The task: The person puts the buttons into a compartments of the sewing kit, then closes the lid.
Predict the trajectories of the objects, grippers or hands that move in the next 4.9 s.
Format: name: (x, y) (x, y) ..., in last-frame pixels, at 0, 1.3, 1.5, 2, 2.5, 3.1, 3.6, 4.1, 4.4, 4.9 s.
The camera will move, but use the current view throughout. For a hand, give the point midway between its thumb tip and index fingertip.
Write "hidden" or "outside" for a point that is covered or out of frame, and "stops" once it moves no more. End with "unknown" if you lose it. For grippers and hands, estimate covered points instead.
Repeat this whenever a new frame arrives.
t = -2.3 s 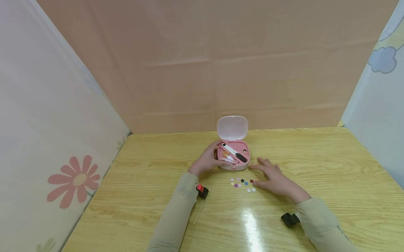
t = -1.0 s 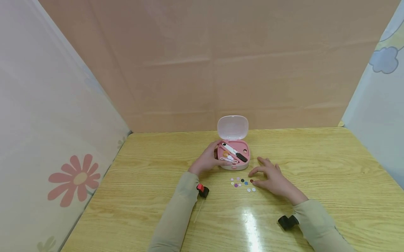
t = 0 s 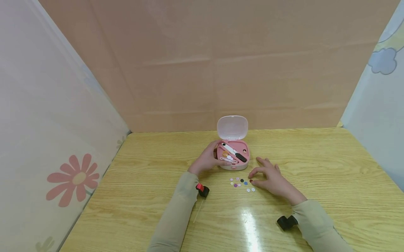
dark red button: (251, 181) (252, 181) (252, 180) (253, 180) (253, 178) (253, 176) (254, 170) (253, 162) (251, 157) (248, 152)
right hand: (256, 183) (257, 183) (257, 183) (257, 182) (258, 180) (258, 177) (260, 172) (259, 163) (256, 158) (253, 153)

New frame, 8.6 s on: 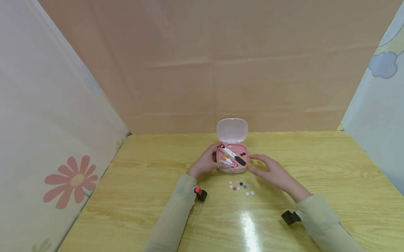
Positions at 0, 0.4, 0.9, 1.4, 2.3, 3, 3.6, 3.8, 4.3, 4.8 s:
right hand: (254, 164) (256, 170) (252, 177) (251, 180) (252, 185) (254, 191) (256, 193) stops

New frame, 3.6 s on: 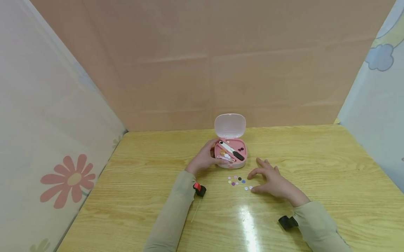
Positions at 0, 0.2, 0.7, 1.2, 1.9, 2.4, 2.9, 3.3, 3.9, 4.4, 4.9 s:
white button: (251, 188) (251, 188) (251, 188) (251, 187) (251, 184) (251, 181) (252, 175) (251, 169) (250, 159) (246, 150) (241, 145)
right hand: (255, 188) (255, 188) (255, 189) (256, 189) (256, 186) (255, 183) (256, 176) (256, 171) (255, 161) (251, 152) (245, 145)

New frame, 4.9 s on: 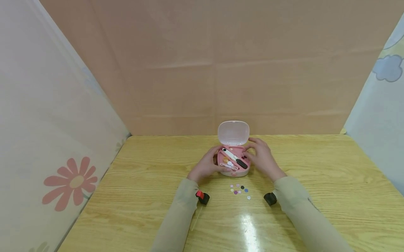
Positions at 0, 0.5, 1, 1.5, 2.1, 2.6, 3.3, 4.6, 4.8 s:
right hand: (248, 153) (247, 155) (248, 155) (251, 156) (254, 160) (255, 163) (257, 168) unknown

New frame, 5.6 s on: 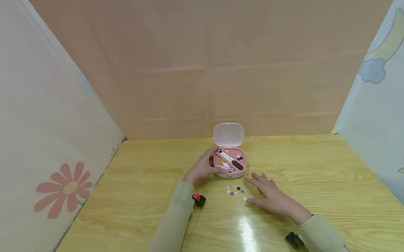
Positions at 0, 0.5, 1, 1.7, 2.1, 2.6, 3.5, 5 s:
right hand: (250, 191) (250, 194) (249, 197) stops

